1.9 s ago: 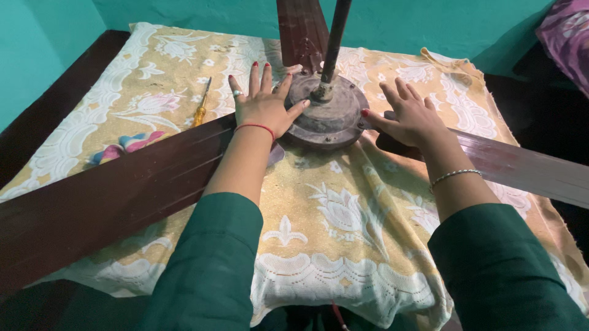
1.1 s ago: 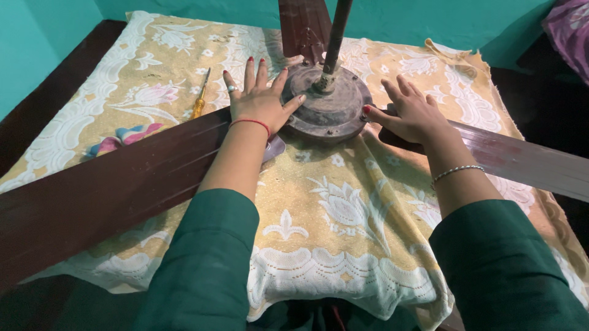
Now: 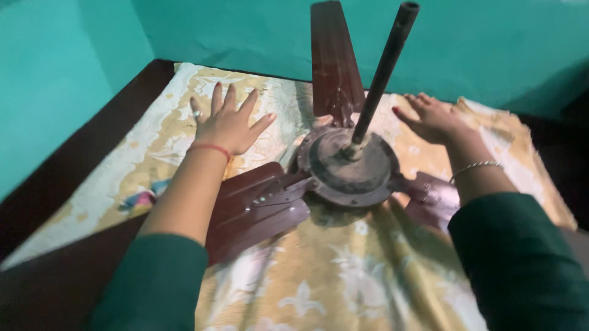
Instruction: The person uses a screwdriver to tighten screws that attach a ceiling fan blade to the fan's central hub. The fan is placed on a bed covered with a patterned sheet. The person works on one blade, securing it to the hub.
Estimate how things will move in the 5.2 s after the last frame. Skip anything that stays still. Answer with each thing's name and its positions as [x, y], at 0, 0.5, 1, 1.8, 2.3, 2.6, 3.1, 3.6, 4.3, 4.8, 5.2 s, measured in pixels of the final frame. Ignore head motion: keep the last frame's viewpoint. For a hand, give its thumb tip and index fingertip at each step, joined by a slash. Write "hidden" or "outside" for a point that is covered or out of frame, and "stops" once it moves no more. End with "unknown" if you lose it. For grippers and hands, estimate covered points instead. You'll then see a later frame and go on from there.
yellow-handled screwdriver: [229, 165] [229, 165] [229, 165] [204, 176] [214, 146] [218, 110] [386, 120] [399, 148] [385, 139] [398, 127] [404, 122]
left hand: [273, 118]/[254, 91] [317, 89]/[304, 53] [316, 131]/[305, 96] [206, 173]/[193, 173] [206, 151]/[207, 151] [220, 103]/[208, 90] [397, 86]/[381, 56] [414, 139]/[419, 96] [402, 125]/[400, 85] [414, 111]/[412, 68] [423, 106]/[421, 67]
right hand: [393, 112]/[406, 92] [418, 103]/[422, 79] [408, 110]/[413, 93] [267, 225]/[290, 166] [293, 222]/[293, 174] [349, 201]/[362, 156] [380, 202]/[395, 172] [387, 213]/[401, 178] [421, 199]/[424, 192] [389, 213]/[399, 173] unknown

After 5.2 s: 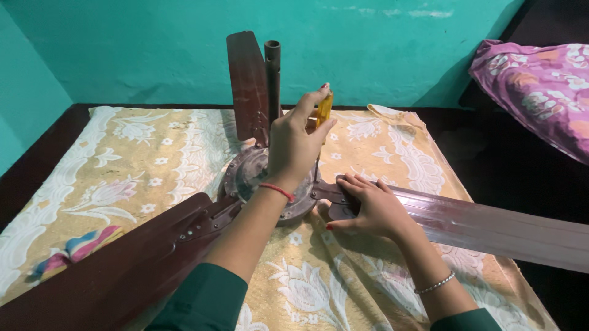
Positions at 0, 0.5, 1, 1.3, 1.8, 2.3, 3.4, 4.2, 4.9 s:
left hand: [337, 120]/[327, 86] [336, 118]/[326, 87] [338, 116]/[328, 85] [353, 102]/[331, 94] [350, 101]/[334, 92] [323, 128]/[330, 113] [345, 112]/[343, 97] [329, 159]/[323, 157] [330, 161]/[323, 161]

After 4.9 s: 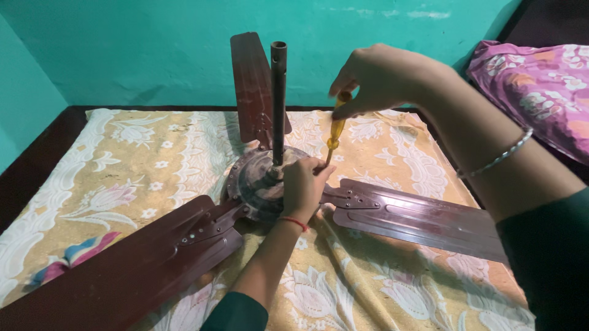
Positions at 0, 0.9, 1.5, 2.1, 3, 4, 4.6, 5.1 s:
left hand: [334, 166]/[326, 166] [328, 168]/[324, 167] [358, 108]/[364, 86] [362, 103]/[347, 93] [368, 98]/[364, 92] [359, 101]/[347, 90] [373, 101]/[360, 86] [370, 100]/[360, 88]
right hand: [333, 112]/[341, 107] [323, 169]/[323, 160] [328, 174]/[325, 170] [326, 184]/[323, 177] [324, 190]/[324, 182] stops

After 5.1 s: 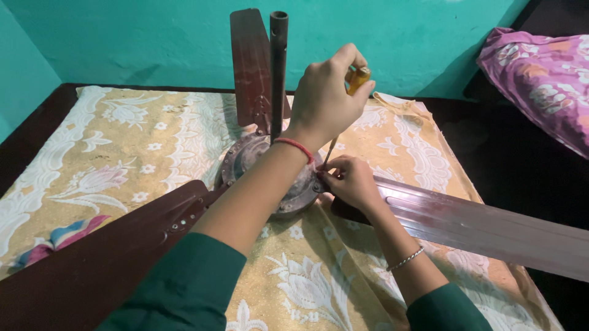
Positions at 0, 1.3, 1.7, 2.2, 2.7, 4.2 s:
yellow-handled screwdriver: [342, 121] [325, 123] [336, 121] [331, 114] [290, 132] [292, 132]
left hand: [371, 81]/[362, 67] [354, 88]/[344, 81] [363, 96]/[362, 80] [353, 102]/[341, 86] [331, 97]/[291, 68] [321, 142]/[318, 145]
right hand: [322, 175]/[321, 168] [321, 174]/[324, 168] [320, 175]/[322, 170] [319, 175]/[321, 170] [322, 174]/[322, 167] [333, 159]/[332, 151]

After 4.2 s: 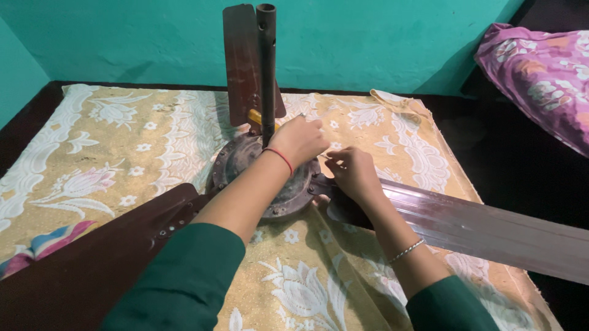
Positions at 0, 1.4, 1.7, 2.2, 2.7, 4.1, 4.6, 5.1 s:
yellow-handled screwdriver: [287, 134] [328, 121] [327, 127] [331, 130] [334, 132] [333, 125] [337, 125] [335, 133]
left hand: [317, 144]/[314, 146] [355, 97]/[341, 63] [350, 104]/[337, 75] [352, 104]/[346, 72] [356, 108]/[351, 72] [359, 88]/[365, 65] [367, 84]/[368, 69] [372, 84]/[380, 69]
right hand: [330, 161]/[329, 154] [322, 189]/[325, 178] [323, 188]/[326, 178] [323, 188]/[325, 178] [324, 188]/[325, 179] [319, 182]/[320, 175] stops

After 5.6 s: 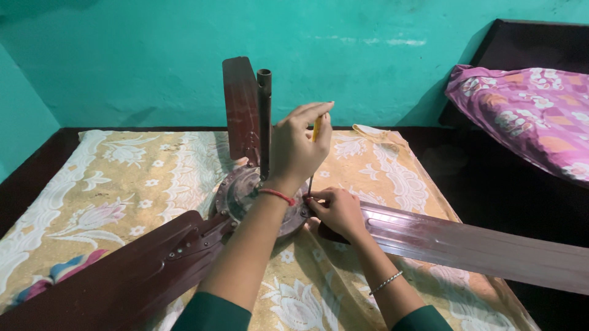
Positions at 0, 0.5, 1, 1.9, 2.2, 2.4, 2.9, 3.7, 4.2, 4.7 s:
left hand: [330, 112]/[332, 101] [340, 118]/[342, 107] [341, 117]/[341, 109] [340, 122]/[338, 116] [341, 117]/[345, 106] [340, 123]/[339, 114] [340, 114]/[341, 100] [335, 120]/[335, 104] [341, 115]/[342, 97] [344, 121]/[342, 101]
right hand: [309, 203]/[308, 197] [309, 205]/[309, 199] [309, 205]/[308, 198] [309, 206]/[310, 199] [310, 206]/[311, 199] [310, 206]/[309, 198] [311, 205]/[310, 198] [313, 245]/[319, 199] [317, 251]/[317, 200] [318, 250]/[318, 201]

